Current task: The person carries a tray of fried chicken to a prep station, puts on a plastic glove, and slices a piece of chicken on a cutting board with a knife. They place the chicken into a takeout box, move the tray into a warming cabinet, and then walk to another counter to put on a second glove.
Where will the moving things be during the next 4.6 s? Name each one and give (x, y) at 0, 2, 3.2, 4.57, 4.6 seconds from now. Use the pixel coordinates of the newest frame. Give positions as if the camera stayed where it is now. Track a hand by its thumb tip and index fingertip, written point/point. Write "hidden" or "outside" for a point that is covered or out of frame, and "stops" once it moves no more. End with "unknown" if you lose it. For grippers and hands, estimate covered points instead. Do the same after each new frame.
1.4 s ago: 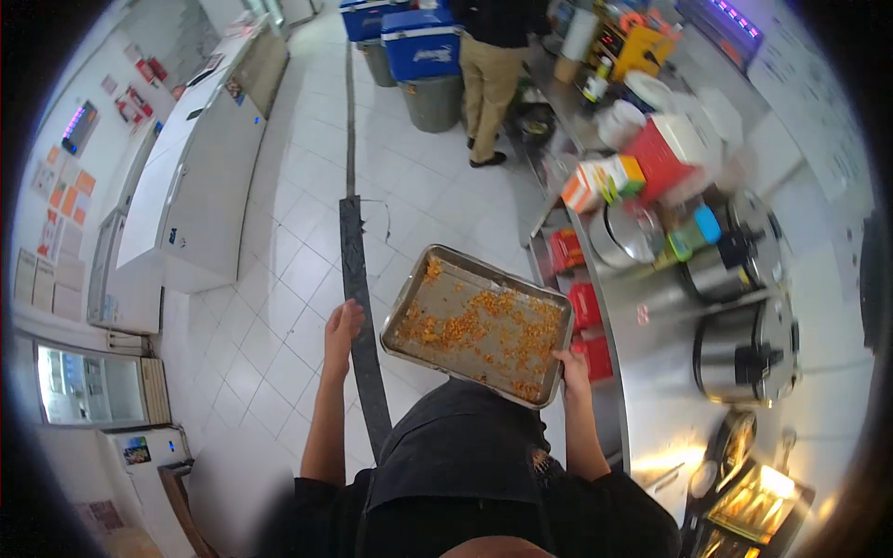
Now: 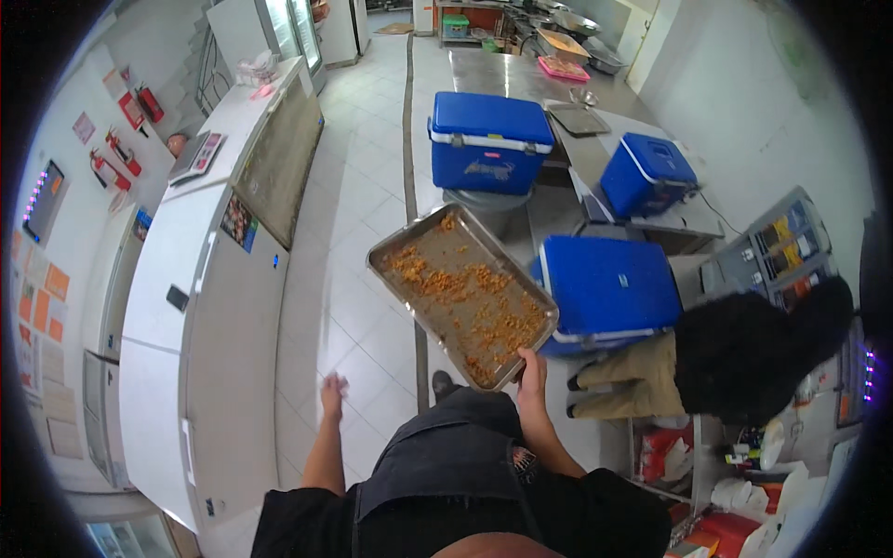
left hand: (340, 376)/(345, 376) (378, 57)/(377, 60) (242, 90)/(240, 90) (243, 79)/(241, 77) (243, 79)/(241, 78)
right hand: (527, 349)/(523, 357) (460, 85)/(463, 92) (360, 59)/(362, 63) (283, 61)/(281, 63) (283, 61)/(282, 63)

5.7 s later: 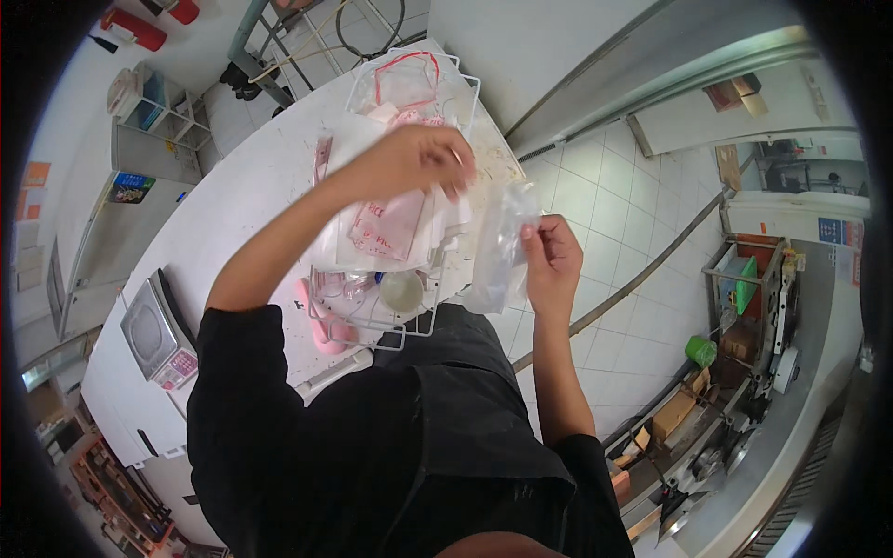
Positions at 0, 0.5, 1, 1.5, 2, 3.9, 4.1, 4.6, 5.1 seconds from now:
clear plastic glove: (502, 248) (540, 268) (553, 294) (570, 323) (638, 387) (669, 516) (671, 518) (670, 528) (675, 525)
left hand: (457, 165)/(458, 166) (393, 90)/(398, 78) (372, 86)/(415, 59) (554, 316)/(584, 264) (647, 375)/(643, 362) (669, 519)/(667, 517) (671, 521)/(668, 519) (662, 532)/(664, 530) (674, 528)/(672, 526)
right hand: (519, 230)/(525, 221) (569, 255)/(570, 257) (579, 283)/(583, 278) (577, 319)/(581, 308) (653, 405)/(652, 406) unknown

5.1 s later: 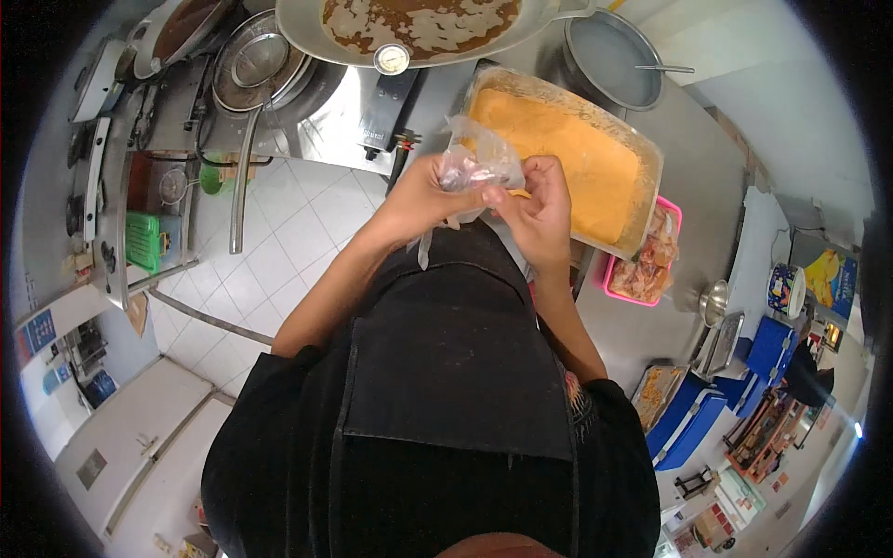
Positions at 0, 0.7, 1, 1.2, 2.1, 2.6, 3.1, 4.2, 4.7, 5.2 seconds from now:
clear plastic glove: (479, 165) (475, 145) (486, 112) (544, 131) (595, 178) (618, 223) (626, 249) (709, 249) (575, 215) (594, 204)
clear plastic glove: hidden (403, 194) (495, 196) (484, 221) (568, 218) (583, 244) (553, 237) (606, 232) (537, 164) (525, 172)
left hand: (491, 189)/(489, 181) (460, 129)/(464, 136) (506, 188)/(510, 167) (521, 219)/(527, 196) (568, 217)/(574, 204) (582, 249)/(588, 243) (602, 291)/(615, 280) (604, 249)/(609, 236) (526, 103)/(562, 107) (501, 145)/(505, 162)
right hand: (501, 181)/(522, 184) (509, 184)/(505, 153) (506, 135)/(492, 104) (581, 135)/(553, 107) (630, 195)/(593, 159) (647, 242)/(617, 199) (662, 263)/(656, 224) (771, 331)/(797, 241) (561, 173)/(556, 150) (566, 162)/(568, 159)

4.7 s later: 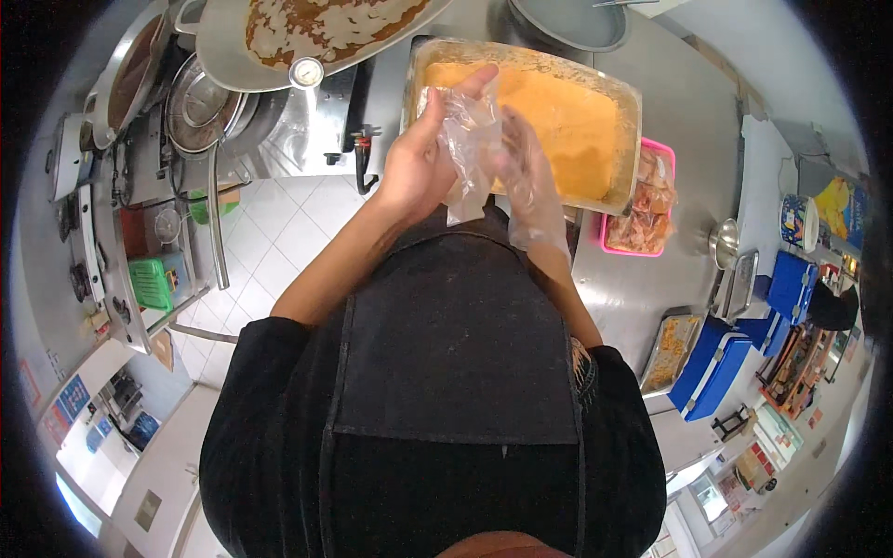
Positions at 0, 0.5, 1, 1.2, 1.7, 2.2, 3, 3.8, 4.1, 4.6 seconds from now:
clear plastic glove: (530, 188) (555, 169) (597, 172) (538, 186) (533, 184) (499, 179) (496, 174) (499, 176) (506, 175) (511, 195)
clear plastic glove: (467, 146) (471, 151) (468, 152) (451, 140) (460, 168) (457, 106) (422, 74) (439, 75) (447, 85) (449, 102)
left hand: (433, 85)/(487, 73) (437, 129)/(450, 143) (428, 130)/(433, 142) (450, 135)/(442, 145) (461, 168)/(422, 164) (448, 124)/(456, 125) (454, 137)/(455, 116) (378, 88)/(442, 82) (398, 95)/(450, 87) (442, 116)/(451, 85)
right hand: (500, 149)/(499, 119) (514, 129)/(516, 125) (574, 115)/(589, 97) (486, 154)/(500, 131) (480, 157)/(508, 168) (470, 151)/(440, 118) (461, 146)/(440, 103) (434, 151)/(439, 120) (444, 139)/(455, 126) (464, 156)/(464, 143)

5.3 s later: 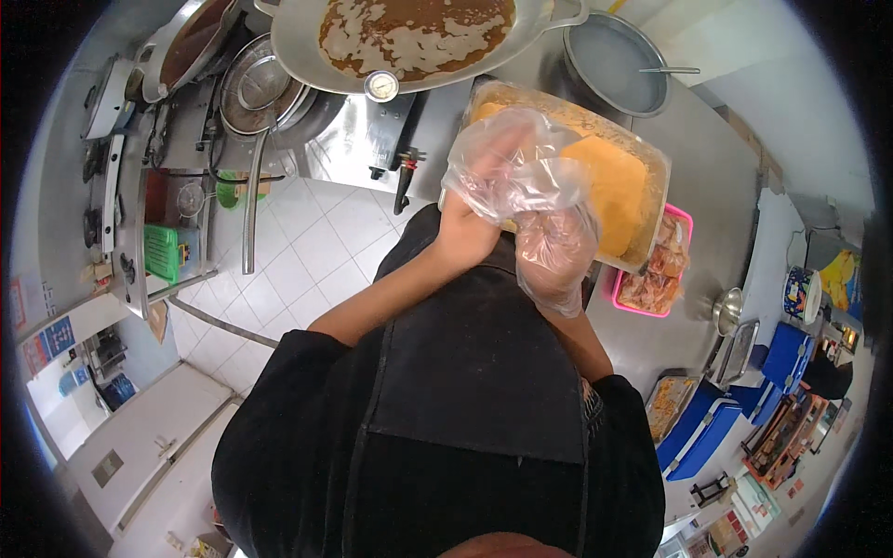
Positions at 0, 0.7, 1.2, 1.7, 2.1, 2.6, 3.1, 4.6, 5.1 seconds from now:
clear plastic glove: (555, 251) (541, 252) (540, 252) (535, 243) (526, 238) (531, 232) (536, 226) (532, 233) (475, 246)
clear plastic glove: (508, 163) (504, 140) (493, 148) (481, 144) (467, 132) (464, 128) (487, 154) (451, 133) (382, 149)
left hand: (522, 181)/(522, 133) (451, 173)/(502, 156) (445, 142)/(502, 117) (418, 131)/(473, 100) (404, 114)/(473, 71) (422, 109)/(468, 78) (456, 131)/(498, 113) (400, 94)/(461, 53) (284, 163)/(365, 27)
right hand: (517, 202)/(523, 188) (494, 219)/(494, 207) (498, 212)/(501, 201) (488, 216)/(482, 210) (484, 211)/(477, 206) (477, 215)/(486, 205) (497, 195)/(510, 194) (467, 205)/(470, 202) (397, 253)/(413, 239)

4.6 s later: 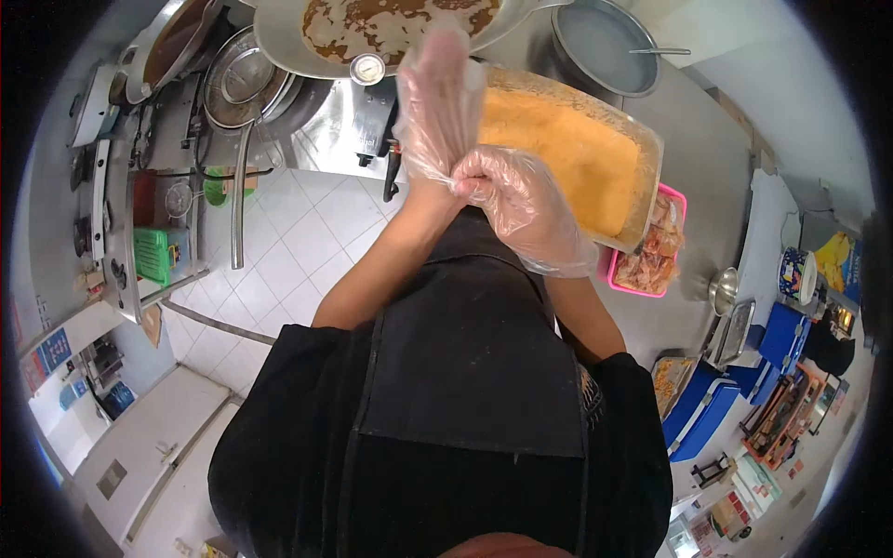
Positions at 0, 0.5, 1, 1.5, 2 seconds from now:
clear plastic glove: (527, 209) (468, 224) (437, 222) (392, 250) (372, 285)
clear plastic glove: (440, 109) (368, 125) (305, 149) (262, 178) (236, 231)
left hand: (386, 70)/(447, 30) (266, 145)/(348, 3) (214, 203)/(226, 70) (165, 229)/(167, 108) (163, 272)/(168, 168)
right hand: (459, 183)/(462, 179) (387, 235)/(404, 219) (387, 187)/(382, 183) (339, 231)/(330, 185) (329, 294)/(317, 291)

